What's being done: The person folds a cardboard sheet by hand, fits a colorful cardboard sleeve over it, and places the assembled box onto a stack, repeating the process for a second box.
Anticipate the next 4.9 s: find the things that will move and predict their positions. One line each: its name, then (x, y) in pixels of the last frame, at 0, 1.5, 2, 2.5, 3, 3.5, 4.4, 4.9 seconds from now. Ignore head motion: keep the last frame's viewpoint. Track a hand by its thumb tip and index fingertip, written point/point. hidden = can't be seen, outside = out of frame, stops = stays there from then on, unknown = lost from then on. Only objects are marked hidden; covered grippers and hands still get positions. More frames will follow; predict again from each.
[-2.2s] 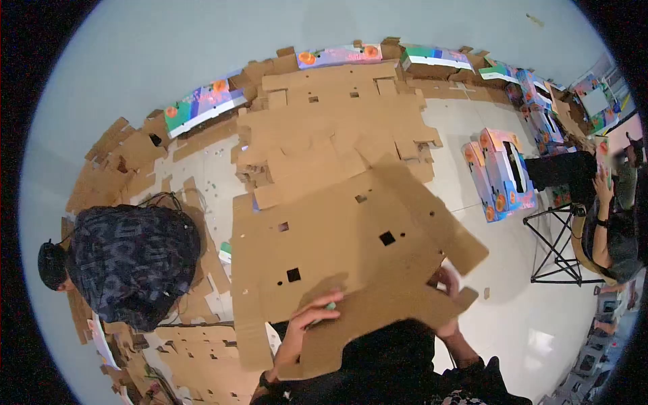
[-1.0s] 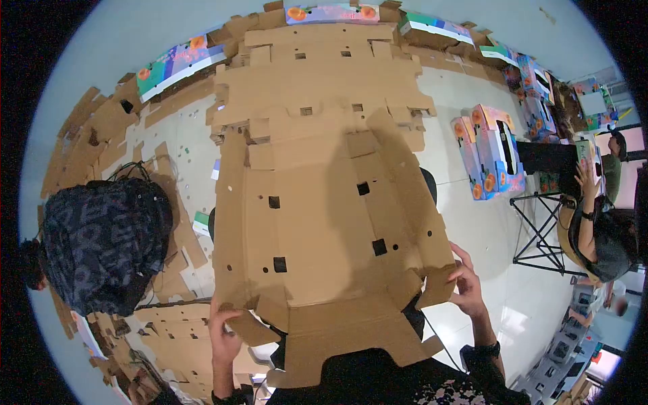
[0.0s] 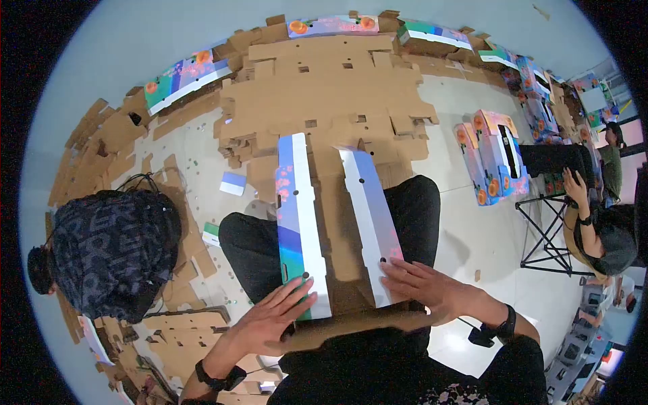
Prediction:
colorful folding cardboard peach box: (337, 233) (334, 227) (334, 224) (323, 184) (338, 159) (349, 202) (344, 222) (329, 191)
left hand: (296, 334)/(315, 297) (294, 268)/(288, 248) (289, 258)/(288, 242) (275, 215)/(206, 154) (240, 148)/(248, 130) (292, 221)/(300, 205) (314, 310)/(297, 288) (298, 249)/(288, 227)
right hand: (405, 316)/(388, 280) (389, 248)/(390, 229) (386, 243)/(386, 231) (408, 255)/(420, 196) (433, 216)/(473, 145) (401, 217)/(386, 191) (394, 296)/(402, 265) (373, 239)/(383, 229)

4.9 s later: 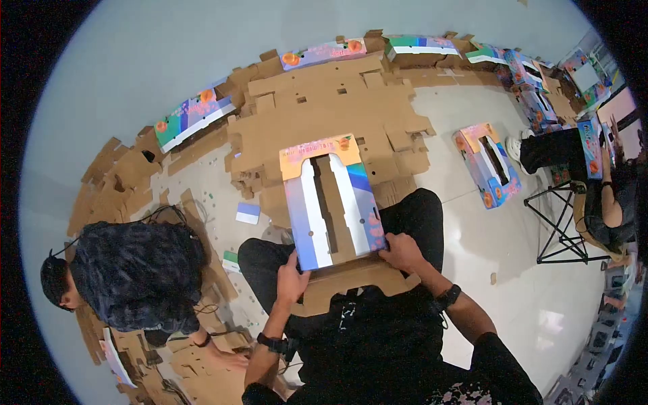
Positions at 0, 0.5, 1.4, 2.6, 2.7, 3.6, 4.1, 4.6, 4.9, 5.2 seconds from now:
colorful folding cardboard peach box: (334, 213) (347, 257) (346, 257) (348, 254) (354, 255) (497, 164) stops
colorful folding cardboard peach box: (329, 119) (329, 119) (329, 119) (329, 119) (329, 119) (329, 119) (333, 119) (321, 119) (333, 221) (325, 236)
left hand: (310, 268)/(299, 249) (317, 331)/(308, 299) (312, 281)/(305, 279) (306, 261)/(316, 262) (312, 268)/(317, 265) (307, 240)/(302, 229) (280, 262)/(279, 255) (281, 268)/(279, 262) (347, 313)/(334, 294) (325, 316)/(313, 301)
right hand: (379, 253)/(389, 243) (417, 312)/(410, 273) (389, 237)/(386, 237) (385, 235)/(390, 212) (400, 239)/(402, 209) (493, 185)/(510, 169) (408, 166)/(419, 154) (424, 135)/(427, 133) (364, 370)/(337, 335) (411, 299)/(428, 272)

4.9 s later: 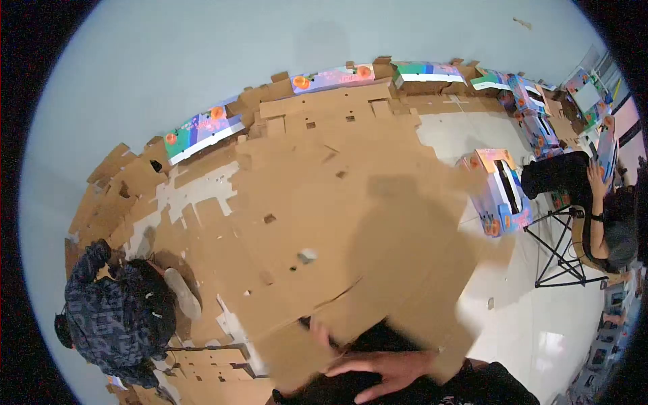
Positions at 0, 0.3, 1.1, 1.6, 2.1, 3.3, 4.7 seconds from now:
colorful folding cardboard peach box: (339, 253) (332, 264) (344, 293) (345, 288) (350, 275) (347, 267) (343, 245)
left hand: (348, 337)/(336, 319) (326, 338)/(314, 323) (263, 376)/(245, 357) (270, 357)/(267, 333) (314, 343)/(324, 320) (301, 297)/(303, 287) (313, 305)/(288, 276)
right hand: (363, 390)/(339, 358) (409, 325)/(426, 300) (469, 323)/(479, 300) (440, 319)/(438, 290) (412, 324)/(399, 302) (399, 282)/(399, 268) (402, 276)/(410, 240)

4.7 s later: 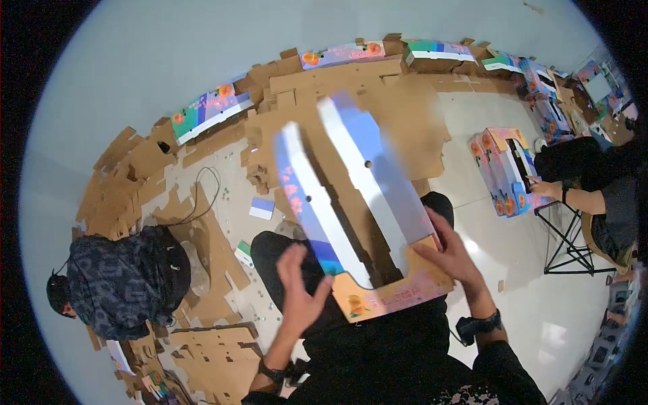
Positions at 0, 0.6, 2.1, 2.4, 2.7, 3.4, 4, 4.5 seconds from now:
colorful folding cardboard peach box: (356, 213) (334, 187) (362, 242) (360, 233) (354, 223) (361, 255) stops
left hand: (324, 276)/(299, 245) (262, 175)/(266, 165) (340, 327)/(324, 305) (342, 310)/(319, 276) (329, 284)/(320, 276) (317, 271)/(291, 252) (314, 263)/(321, 256) (322, 260)/(326, 258)
right hand: (417, 247)/(425, 209) (419, 227)/(451, 157) (412, 312)/(415, 287) (407, 294)/(418, 267) (407, 262)/(414, 260) (410, 252)/(424, 227) (405, 240)/(401, 232) (407, 245)/(408, 227)

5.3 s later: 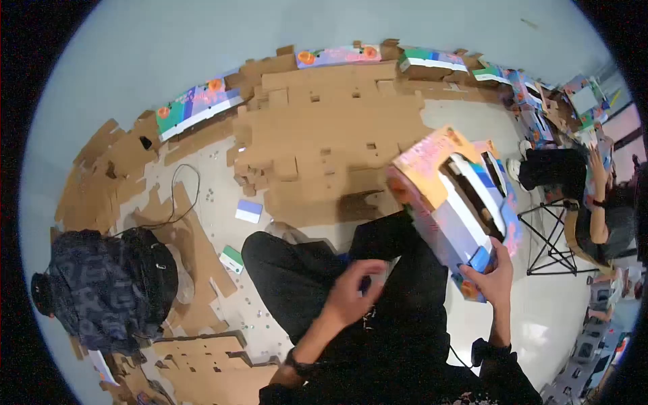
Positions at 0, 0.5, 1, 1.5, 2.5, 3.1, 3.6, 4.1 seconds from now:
colorful folding cardboard peach box: (456, 208) (502, 215) (496, 169) stops
colorful folding cardboard peach box: (334, 132) (334, 132) (334, 132) (334, 132) (334, 132) (338, 130) (343, 138) (310, 231)
left hand: (382, 281)/(381, 267) (275, 299)/(278, 300) (346, 267)/(345, 270) (353, 229)/(352, 232) (233, 266)/(234, 264) (298, 271)/(299, 266) (314, 282)/(310, 273) (333, 336)/(325, 322)
right hand: (467, 267)/(489, 240) (499, 235)/(515, 235) (491, 190)/(507, 183) (422, 317)/(430, 311) (485, 190)/(481, 186) (415, 174)/(429, 170) (445, 170)/(441, 188) (401, 295)/(415, 272)

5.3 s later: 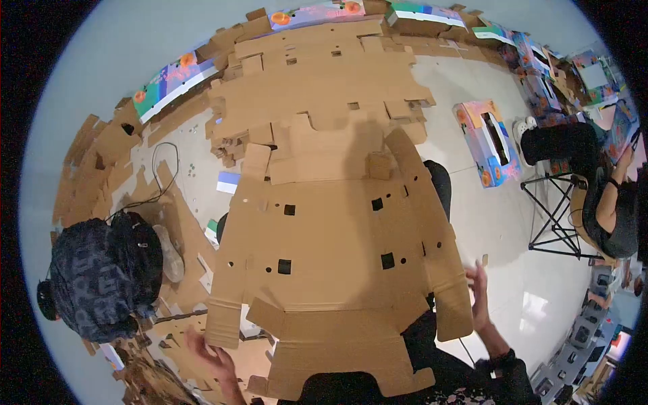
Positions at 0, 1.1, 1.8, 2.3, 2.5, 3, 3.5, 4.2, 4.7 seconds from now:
colorful folding cardboard peach box: (334, 248) (332, 227) (330, 223) (330, 221) (330, 220) (331, 223) (307, 180) (314, 111) (333, 198)
left hand: (212, 341)/(193, 333) (299, 320)/(318, 284) (286, 264)/(273, 243) (281, 260)/(287, 243) (283, 258)/(283, 240) (290, 260)/(284, 244) (259, 257)/(201, 225) (191, 174)/(210, 151) (269, 220)/(275, 199)
right hand: (446, 308)/(477, 263) (397, 294)/(373, 270) (390, 245)/(394, 223) (392, 242)/(388, 221) (391, 237)/(386, 224) (387, 238)/(391, 223) (389, 246)/(397, 186) (343, 262)/(353, 178) (392, 209)/(374, 181)

